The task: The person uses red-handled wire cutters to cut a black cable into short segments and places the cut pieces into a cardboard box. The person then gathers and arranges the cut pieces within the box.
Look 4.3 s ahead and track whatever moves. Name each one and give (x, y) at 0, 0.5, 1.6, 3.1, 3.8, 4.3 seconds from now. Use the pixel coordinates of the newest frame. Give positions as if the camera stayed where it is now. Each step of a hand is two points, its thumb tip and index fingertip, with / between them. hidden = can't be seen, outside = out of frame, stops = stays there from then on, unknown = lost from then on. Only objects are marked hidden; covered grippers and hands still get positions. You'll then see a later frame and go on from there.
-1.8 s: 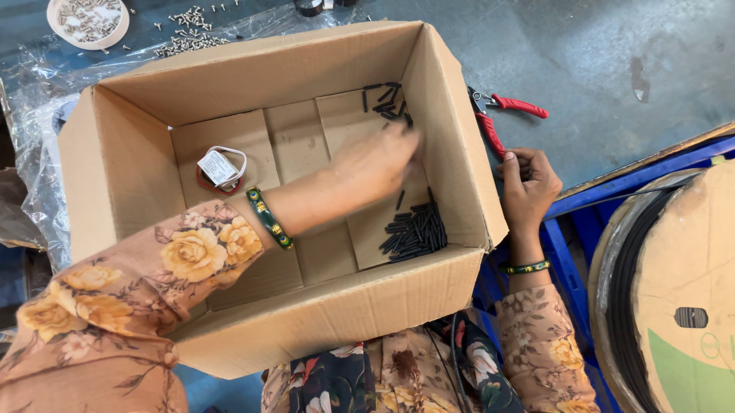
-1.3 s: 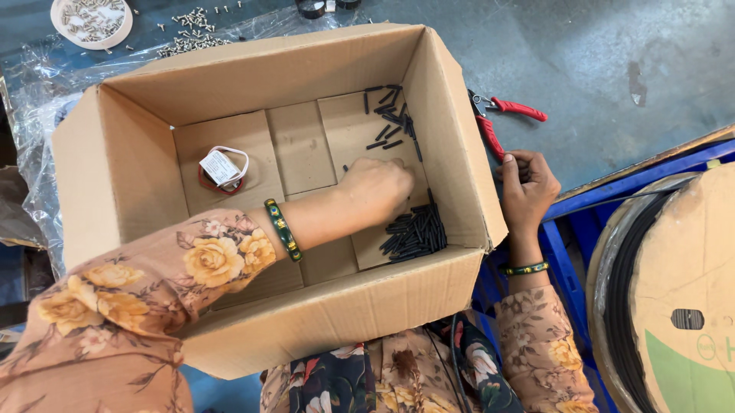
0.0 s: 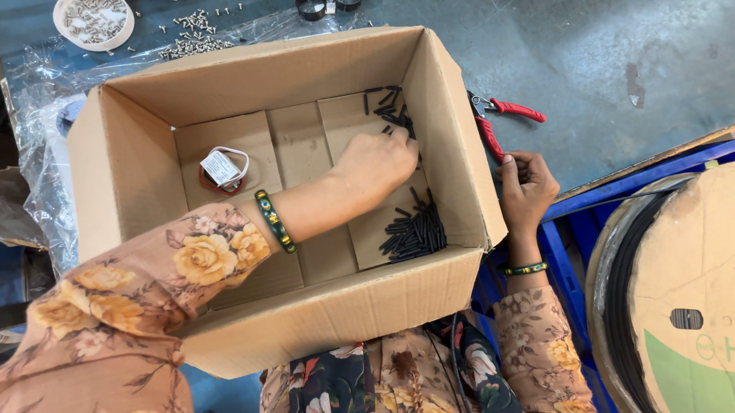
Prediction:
left hand: (392, 160)/(399, 152) (409, 184)/(414, 178) (411, 197)/(411, 191) (412, 191)/(413, 188) (415, 198)/(419, 188) (410, 193)/(413, 188)

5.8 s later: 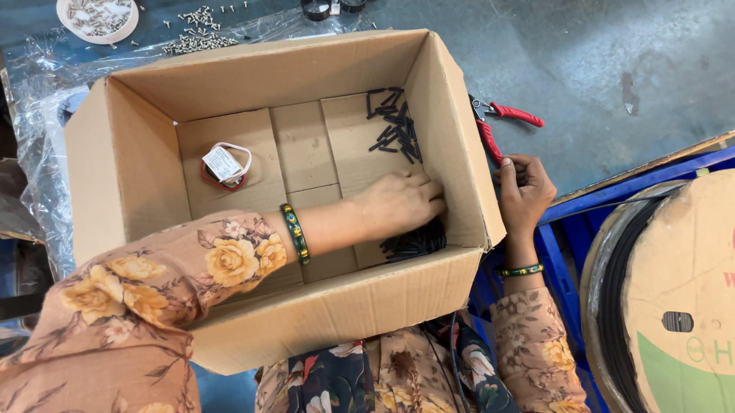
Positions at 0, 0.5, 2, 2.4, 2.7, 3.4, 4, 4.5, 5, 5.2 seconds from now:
bunch of short black cable pieces: (418, 239) (419, 242) (420, 236) (423, 243) (423, 256) (409, 236) stops
left hand: (420, 211)/(427, 207) (425, 235)/(433, 215) (384, 261)/(437, 217) (386, 252)/(437, 221) (389, 272)/(445, 254) (361, 229)/(372, 198) (377, 196)/(386, 188) (371, 213)/(368, 206) (369, 235)/(368, 227) (371, 237)/(370, 226)
right hand: (508, 159)/(508, 159) (508, 159)/(508, 160) (510, 156)/(510, 157) (510, 156)/(510, 157) (510, 159)/(510, 160) (510, 156)/(510, 157) (511, 155)/(512, 156) (527, 147)/(525, 147) (519, 145)/(519, 148) (521, 145)/(519, 148)

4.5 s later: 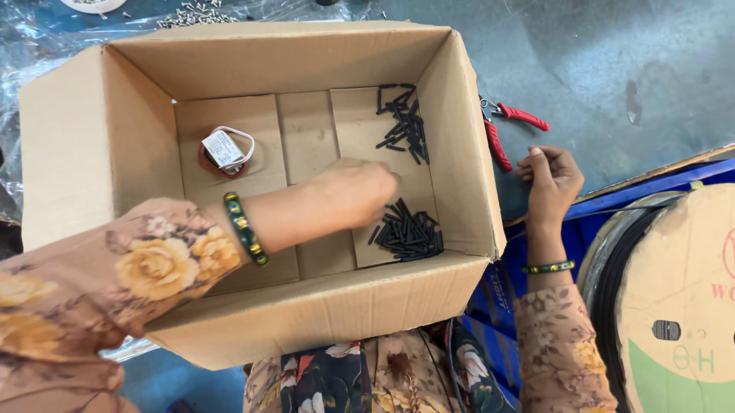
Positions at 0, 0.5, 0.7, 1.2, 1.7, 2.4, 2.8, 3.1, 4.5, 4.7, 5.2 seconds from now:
left hand: (375, 207)/(372, 200) (372, 229)/(371, 222) (374, 231)/(373, 220) (394, 183)/(386, 167) (384, 161)/(388, 158) (398, 202)/(402, 188) (398, 198)/(399, 197) (401, 198)/(403, 195) (398, 201)/(399, 200) (396, 198)/(398, 199) (396, 193)/(392, 195)

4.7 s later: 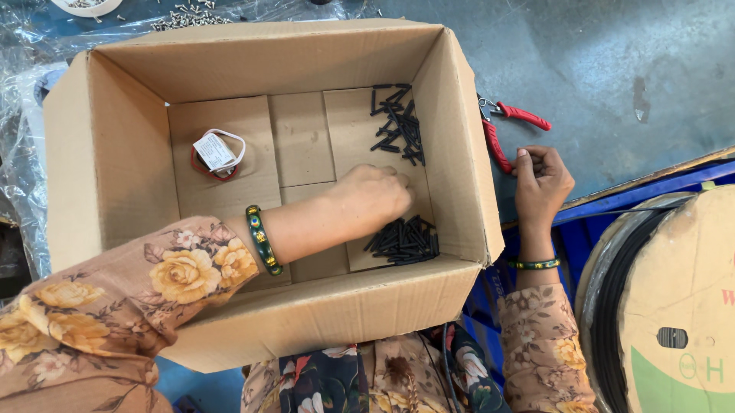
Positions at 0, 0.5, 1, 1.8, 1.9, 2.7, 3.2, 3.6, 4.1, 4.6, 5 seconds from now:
short black cable piece: hidden hidden hidden hidden hidden hidden hidden hidden (298, 230) (356, 191) (376, 177)
left hand: (387, 203)/(389, 204) (388, 198)/(384, 200) (384, 196)/(382, 196) (288, 202)/(290, 193) (271, 203)/(276, 199) (282, 219)/(289, 203) (252, 227)/(291, 204) (258, 224)/(290, 208) (283, 239)/(298, 219) (337, 196)/(345, 195) (376, 174)/(374, 165)

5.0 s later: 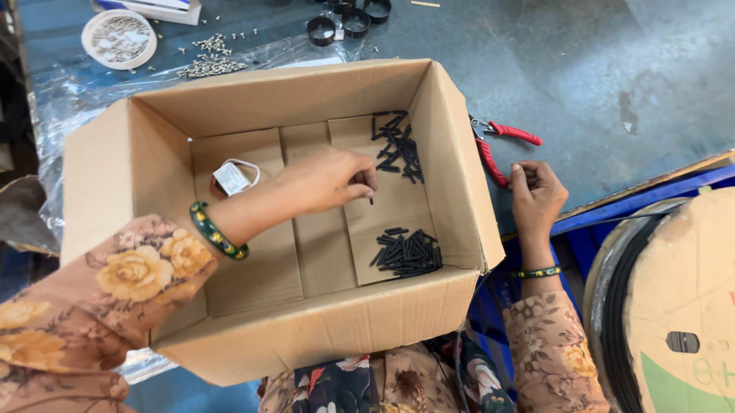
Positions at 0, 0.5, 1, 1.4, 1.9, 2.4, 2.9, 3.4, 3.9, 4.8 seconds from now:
left hand: (370, 195)/(368, 187) (356, 208)/(361, 201) (361, 207)/(367, 203) (398, 199)/(401, 188) (387, 234)/(389, 228) (394, 207)/(400, 196) (387, 214)/(390, 209) (394, 247)/(387, 241) (400, 198)/(391, 181) (383, 210)/(382, 207)

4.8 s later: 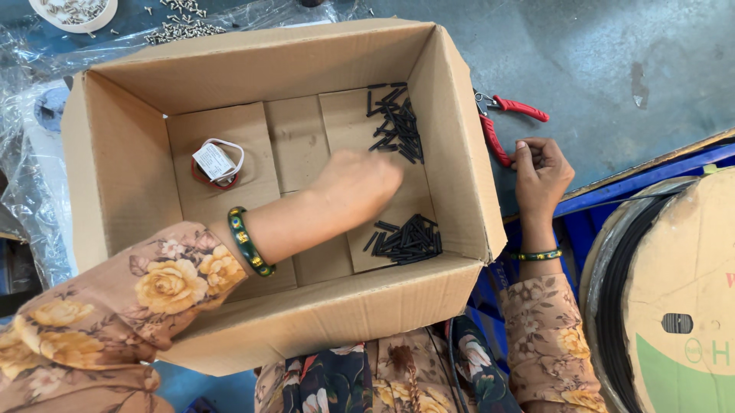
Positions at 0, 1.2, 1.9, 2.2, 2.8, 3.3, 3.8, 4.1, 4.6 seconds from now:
short black cable piece: hidden hidden (306, 133) (306, 133) (306, 133) (353, 149) (397, 165) hidden hidden
left hand: (380, 189)/(379, 186) (385, 211)/(385, 209) (377, 227)/(378, 229) (389, 184)/(393, 181) (368, 184)/(368, 187) (291, 117)/(296, 108) (396, 178)/(393, 150) (374, 245)/(378, 236) (373, 241)/(377, 240)

